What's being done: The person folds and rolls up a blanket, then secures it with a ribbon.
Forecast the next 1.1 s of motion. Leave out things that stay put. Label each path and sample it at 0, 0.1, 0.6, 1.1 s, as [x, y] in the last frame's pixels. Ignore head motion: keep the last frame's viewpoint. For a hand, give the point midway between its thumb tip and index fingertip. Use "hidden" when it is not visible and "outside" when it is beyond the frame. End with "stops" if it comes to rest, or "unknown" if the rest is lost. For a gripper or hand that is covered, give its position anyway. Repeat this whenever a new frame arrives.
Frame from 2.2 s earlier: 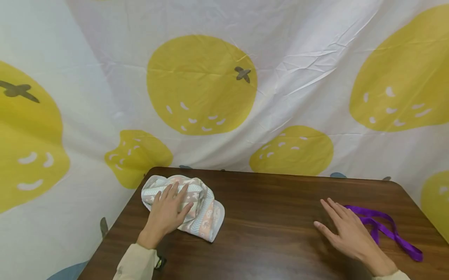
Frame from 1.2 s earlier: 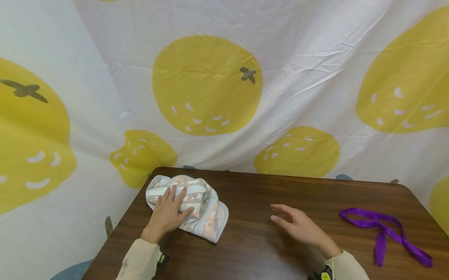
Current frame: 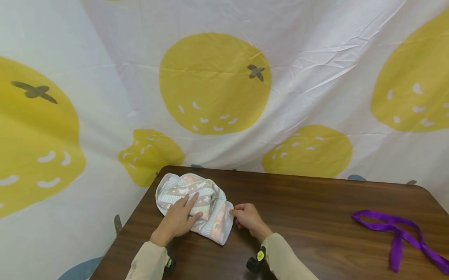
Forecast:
pastel striped blanket with rabbit pattern: [200, 204] [200, 204] [208, 205] [224, 200]
left hand: [204, 199] [204, 198] [217, 195] [217, 195]
right hand: [232, 208] [231, 211] [238, 209] [263, 199]

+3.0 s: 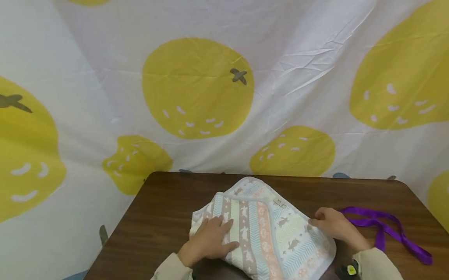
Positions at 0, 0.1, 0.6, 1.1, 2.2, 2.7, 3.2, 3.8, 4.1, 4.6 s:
left hand: [237, 227] [239, 230] [238, 231] [243, 229] [272, 233] [263, 212] [242, 197] [209, 189] [196, 192] [186, 211]

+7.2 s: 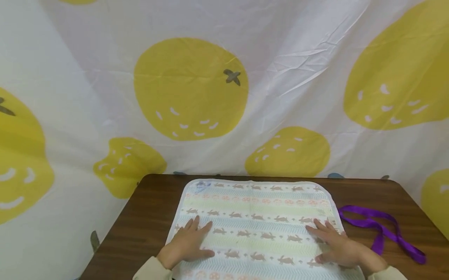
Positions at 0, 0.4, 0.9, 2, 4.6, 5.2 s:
pastel striped blanket with rabbit pattern: [256, 231] [256, 231] [255, 231] [255, 229] [255, 228] [248, 225]

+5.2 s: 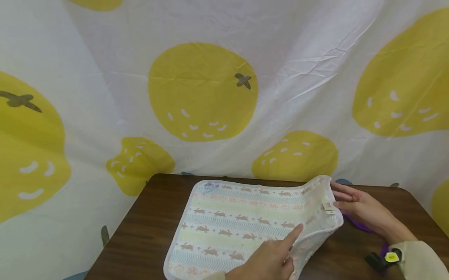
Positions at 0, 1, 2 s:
pastel striped blanket with rabbit pattern: [254, 227] [240, 222] hidden
left hand: [295, 237] [252, 224] unknown
right hand: [328, 190] [284, 165] unknown

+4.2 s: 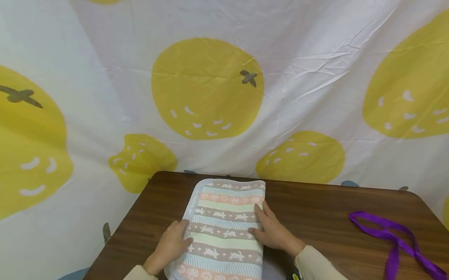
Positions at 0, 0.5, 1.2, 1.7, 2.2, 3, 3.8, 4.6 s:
pastel striped blanket with rabbit pattern: [222, 229] [223, 229] [239, 230] [263, 232] [266, 232] [261, 231] [264, 231] [265, 231]
left hand: [195, 225] [206, 230] [220, 238] [240, 236] [237, 215] [226, 208] [250, 252] [249, 252]
right hand: [254, 211] [243, 223] [260, 232] [282, 233] [285, 233] [286, 222] [284, 213] [283, 200]

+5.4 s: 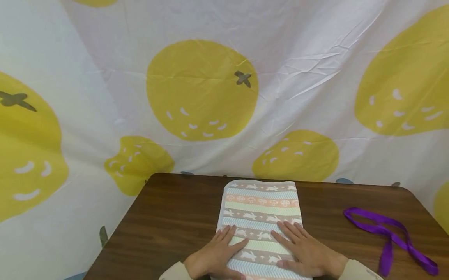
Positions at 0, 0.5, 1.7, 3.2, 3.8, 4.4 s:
right hand: [275, 239] [280, 263] unknown

